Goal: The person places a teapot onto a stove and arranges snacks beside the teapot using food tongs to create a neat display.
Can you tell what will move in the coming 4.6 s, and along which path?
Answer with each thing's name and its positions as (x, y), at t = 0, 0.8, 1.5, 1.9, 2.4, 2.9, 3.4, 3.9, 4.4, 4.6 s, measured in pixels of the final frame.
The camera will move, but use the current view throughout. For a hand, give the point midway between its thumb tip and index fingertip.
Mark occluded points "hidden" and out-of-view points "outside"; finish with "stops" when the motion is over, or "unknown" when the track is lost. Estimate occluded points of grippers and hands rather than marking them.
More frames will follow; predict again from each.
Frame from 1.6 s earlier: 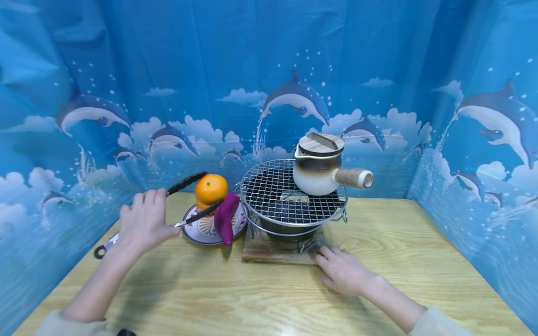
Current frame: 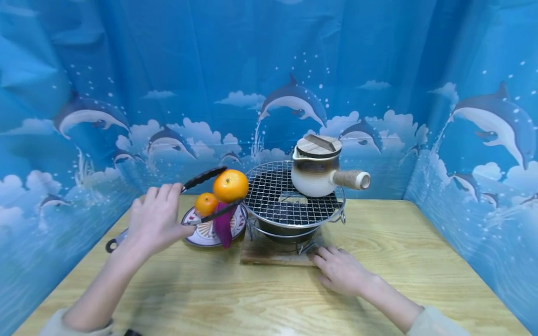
metal tongs with black tips: (200, 221) (207, 221) (215, 221) (221, 221) (229, 220) (233, 221) (239, 221) (244, 222) (251, 223) (253, 223)
orange: (230, 186) (239, 186) (248, 187) (254, 188) (262, 187) (266, 190) (273, 190) (278, 192) (285, 193) (288, 193)
left hand: (185, 207) (193, 207) (202, 206) (209, 205) (218, 203) (221, 204) (228, 204) (234, 205) (240, 205) (242, 204)

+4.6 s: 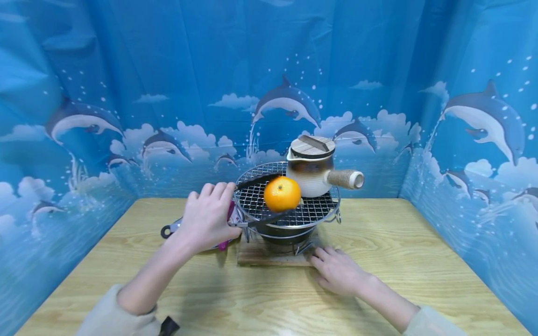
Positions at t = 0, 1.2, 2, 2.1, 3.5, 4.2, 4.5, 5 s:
metal tongs with black tips: (248, 225) (262, 228) (274, 229) (276, 230) (280, 229) (268, 231) (263, 230) (255, 224)
orange: (282, 194) (296, 198) (308, 202) stops
left hand: (237, 206) (251, 209) (264, 211) (265, 211) (268, 212) (257, 215) (252, 214) (242, 209)

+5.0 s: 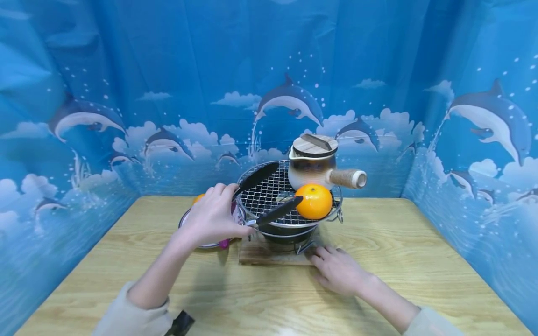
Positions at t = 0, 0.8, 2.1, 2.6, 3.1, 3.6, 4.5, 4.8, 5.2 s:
metal tongs with black tips: (256, 222) (237, 215) (207, 208) (198, 213) (192, 215) (186, 219) (181, 225) (182, 227) (181, 230)
left hand: (244, 207) (225, 202) (192, 201) (182, 205) (177, 210) (172, 214) (167, 226) stops

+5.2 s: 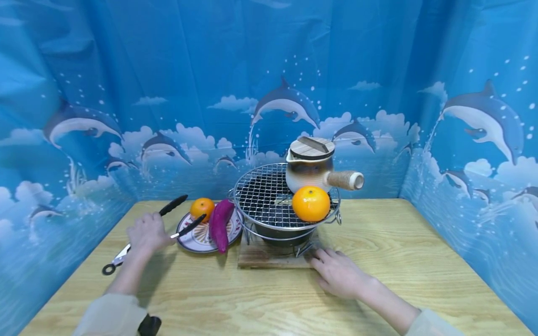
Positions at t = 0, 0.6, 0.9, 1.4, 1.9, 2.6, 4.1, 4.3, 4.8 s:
metal tongs with black tips: (179, 234) (179, 236) (179, 235) (182, 234) (185, 234) (185, 234) (172, 227) (173, 226) (181, 222)
orange: (203, 210) (203, 210) (203, 210) (203, 210) (203, 210) (202, 211) (190, 199) (193, 197) (202, 193)
left hand: (166, 231) (167, 227) (167, 224) (171, 223) (173, 224) (172, 223) (157, 222) (159, 220) (166, 215)

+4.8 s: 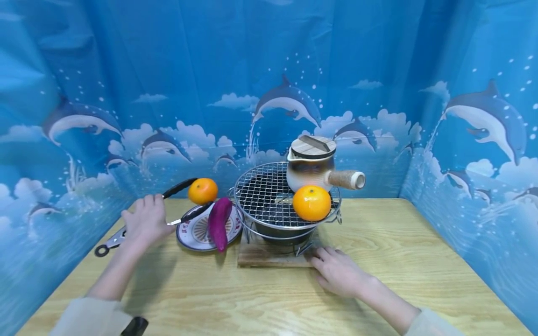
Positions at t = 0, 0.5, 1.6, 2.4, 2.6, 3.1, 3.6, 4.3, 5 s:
metal tongs with black tips: (181, 220) (184, 219) (191, 215) (204, 223) (206, 225) (215, 229) (223, 231) (227, 232) (231, 229)
orange: (203, 191) (209, 189) (223, 181) (241, 190) (244, 192) (255, 197) (264, 202) (268, 203) (271, 204)
left hand: (166, 213) (170, 209) (177, 202) (192, 208) (195, 209) (204, 212) (212, 216) (217, 215) (222, 213)

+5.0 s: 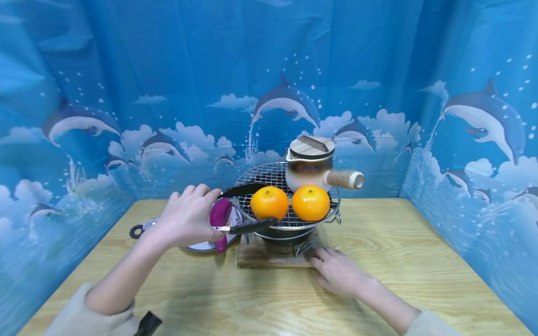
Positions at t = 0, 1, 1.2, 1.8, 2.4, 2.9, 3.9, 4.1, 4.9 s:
metal tongs with black tips: (230, 230) (231, 234) (226, 236) (214, 230) (202, 220) (192, 214) (192, 223) (195, 225) (205, 233)
left hand: (221, 214) (222, 218) (218, 220) (203, 217) (191, 211) (179, 209) (177, 228) (180, 230) (191, 241)

